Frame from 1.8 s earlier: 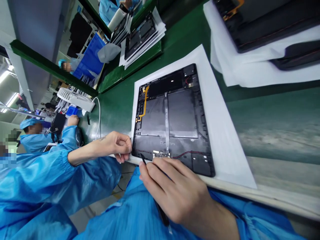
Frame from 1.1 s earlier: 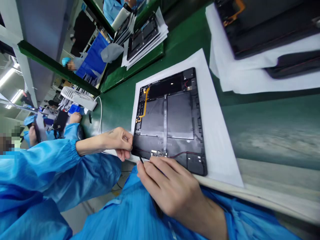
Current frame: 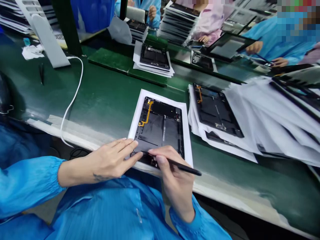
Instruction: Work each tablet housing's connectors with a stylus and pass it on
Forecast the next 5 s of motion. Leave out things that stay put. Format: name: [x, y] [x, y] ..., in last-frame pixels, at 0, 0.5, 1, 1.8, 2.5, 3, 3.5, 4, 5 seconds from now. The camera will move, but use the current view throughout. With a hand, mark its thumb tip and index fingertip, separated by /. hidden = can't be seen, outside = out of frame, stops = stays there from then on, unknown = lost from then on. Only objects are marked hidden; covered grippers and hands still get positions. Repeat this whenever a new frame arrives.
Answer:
black stylus: [173, 163] [164, 196] [167, 160] [164, 164] [186, 177] [179, 187] [197, 188] [192, 189] [209, 184]
black tablet housing on white sheet: [161, 131] [158, 131] [157, 128] [155, 128] [158, 130] [157, 130] [165, 134] [178, 135] [172, 135]
left hand: [127, 156]/[139, 152] [123, 155]/[137, 151] [132, 163]/[143, 152] [131, 162]/[140, 152] [126, 156]/[136, 153] [142, 159]/[144, 157] [132, 131]/[145, 117] [139, 137]/[151, 134] [133, 142]/[151, 141]
right hand: [160, 155]/[152, 156] [153, 176]/[148, 164] [153, 152]/[145, 154] [148, 156]/[141, 157] [168, 166]/[160, 164] [161, 171]/[154, 167] [176, 172]/[167, 168] [173, 170]/[167, 170] [190, 168]/[180, 164]

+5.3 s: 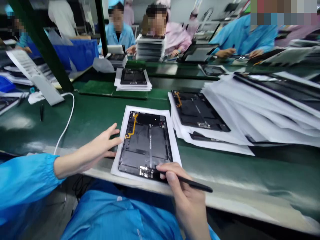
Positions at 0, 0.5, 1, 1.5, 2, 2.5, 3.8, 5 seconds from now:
black stylus: [184, 180] [200, 175] [216, 170] hidden hidden hidden [143, 177] [118, 183]
black tablet housing on white sheet: [147, 145] [138, 78] [131, 75] [133, 77] stops
black tablet housing on white sheet: [198, 111] [198, 111] [198, 111] [197, 111] [200, 113] [202, 101] [140, 143] [140, 144]
left hand: [123, 135]/[119, 123] [130, 70]/[127, 72] [135, 70]/[132, 64] [170, 117]/[180, 118] [182, 129]/[182, 132] [198, 89]/[197, 109] [110, 166]/[112, 172] [111, 164]/[113, 163]

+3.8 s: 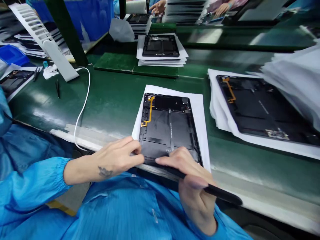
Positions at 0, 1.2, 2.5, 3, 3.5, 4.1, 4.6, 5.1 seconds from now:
black stylus: [193, 181] [146, 175] [145, 179] [154, 165] [161, 163] hidden hidden [208, 180]
black tablet housing on white sheet: [169, 132] [171, 132] [170, 131] [168, 128] [161, 131] [161, 128] [164, 124] [166, 131]
left hand: [135, 155]/[136, 161] [137, 154]/[140, 153] [124, 161]/[133, 152] [124, 147]/[136, 143] [138, 161]/[147, 138] [140, 161]/[147, 142] [140, 160]/[146, 142] [120, 156]/[132, 151]
right hand: [195, 180]/[156, 167] [148, 156]/[142, 167] [144, 165]/[136, 153] [155, 165]/[147, 151] [155, 161]/[141, 157] [147, 161]/[142, 159] [141, 163]/[145, 167] [189, 166]/[177, 149]

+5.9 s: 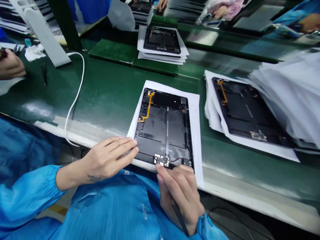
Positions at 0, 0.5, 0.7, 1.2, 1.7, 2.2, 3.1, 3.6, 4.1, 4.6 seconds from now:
black stylus: [175, 207] [170, 167] [167, 169] [189, 179] [177, 207] [201, 198] [183, 207] [203, 203] [254, 167] [290, 142]
black tablet housing on white sheet: [164, 127] [163, 126] [163, 126] [164, 127] [164, 129] [160, 132] [160, 126] [159, 124] [177, 13] hidden
left hand: [126, 157]/[136, 151] [133, 166]/[142, 153] [132, 164]/[139, 152] [130, 157]/[138, 153] [146, 163]/[151, 156] [140, 118]/[137, 97] [147, 137]/[143, 124] [143, 119]/[143, 116] outside unknown
right hand: [161, 174]/[152, 166] [149, 154]/[142, 156] [147, 156]/[140, 158] [167, 165]/[160, 167] [159, 177]/[151, 171] [178, 173]/[171, 172] [162, 176]/[155, 172] [178, 177]/[170, 172] unknown

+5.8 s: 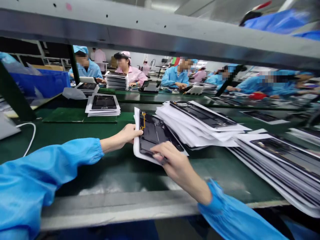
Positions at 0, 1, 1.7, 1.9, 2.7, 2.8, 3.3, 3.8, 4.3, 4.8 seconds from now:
black stylus: [163, 159] [97, 238] [87, 228] [87, 226] [91, 215] [90, 216] [84, 227] [82, 225] [90, 210] hidden
black tablet housing on white sheet: [156, 135] [115, 171] [113, 168] [115, 166] [113, 168] [113, 167] [113, 168] [113, 169] [112, 166] [120, 163]
left hand: [147, 131]/[145, 135] [79, 200]/[79, 206] [77, 203]/[82, 208] [76, 199]/[80, 197] [78, 195]/[80, 195] [77, 194]/[79, 195] [70, 199]/[75, 200] [64, 202]/[73, 194] [65, 212]/[76, 200] [84, 211]/[93, 178]
right hand: [160, 154]/[153, 155] [86, 215]/[79, 211] [93, 201]/[86, 204] [89, 199]/[82, 205] [86, 193]/[81, 201] [87, 193]/[80, 199] [89, 201]/[78, 199] [86, 201]/[78, 199] [71, 233]/[81, 189] [105, 197]/[90, 192]

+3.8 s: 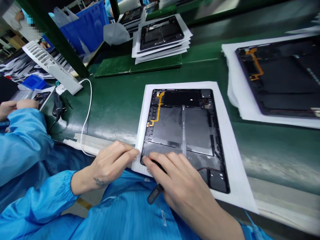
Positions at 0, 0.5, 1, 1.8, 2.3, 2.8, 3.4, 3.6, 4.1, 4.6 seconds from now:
black stylus: [157, 189] [169, 186] hidden hidden hidden outside outside [226, 215] [190, 195] [236, 224]
black tablet housing on white sheet: [182, 135] [177, 133] [180, 132] [172, 131] [178, 132] [182, 141] [185, 139] [182, 138] stops
left hand: [132, 158]/[140, 154] [135, 168]/[143, 160] [153, 172]/[161, 144] [153, 168]/[161, 146] [153, 170]/[159, 146] [137, 169]/[150, 163] [146, 172]/[157, 165] [149, 174]/[162, 165] [149, 177]/[158, 169] [155, 174]/[164, 169]
right hand: [159, 170]/[145, 160] [151, 203]/[149, 153] [181, 169]/[159, 158] [161, 173]/[155, 165] [160, 172]/[157, 167] [207, 217]/[178, 189] [195, 201]/[183, 191] [192, 189]/[176, 180] [167, 176]/[157, 177] [200, 191]/[185, 189]

